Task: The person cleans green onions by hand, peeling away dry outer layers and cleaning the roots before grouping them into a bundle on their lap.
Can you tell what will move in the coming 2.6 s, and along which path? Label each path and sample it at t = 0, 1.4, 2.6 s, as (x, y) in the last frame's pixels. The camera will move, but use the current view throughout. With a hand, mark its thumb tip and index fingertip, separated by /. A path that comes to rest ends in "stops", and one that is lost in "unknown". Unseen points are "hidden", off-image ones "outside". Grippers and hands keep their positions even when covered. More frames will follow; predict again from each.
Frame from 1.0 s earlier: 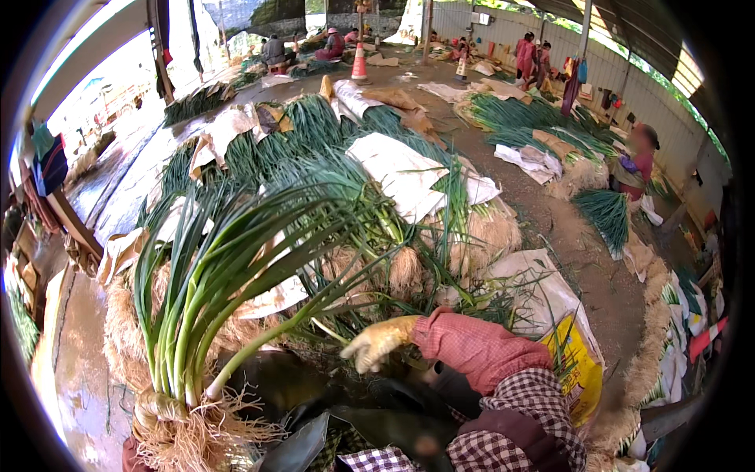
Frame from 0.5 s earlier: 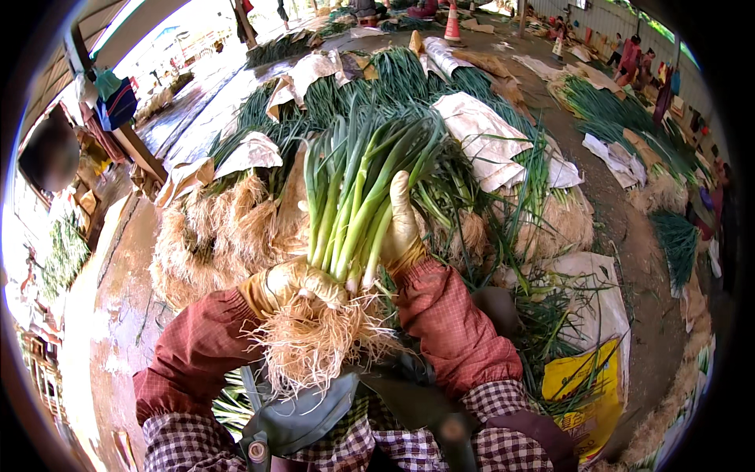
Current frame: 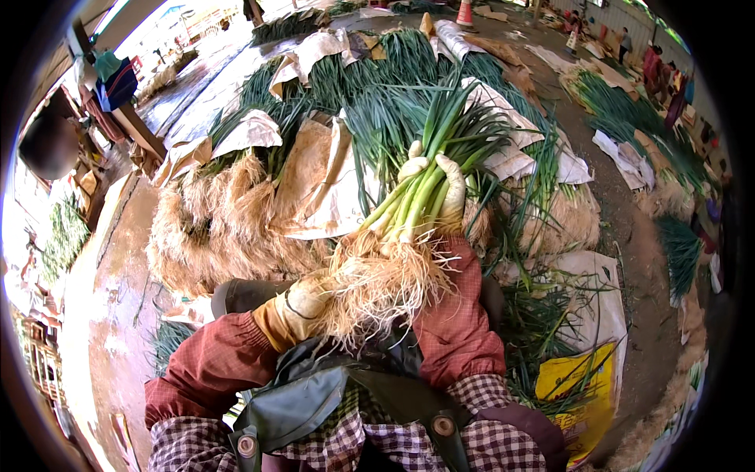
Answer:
bunch of green onions: (415, 195) (208, 209) (220, 398)
left hand: (352, 260)/(375, 263) (133, 211)/(135, 194) (258, 408)/(247, 422)
right hand: (444, 157)/(421, 148) (496, 194)/(488, 193) (409, 241)/(407, 245)

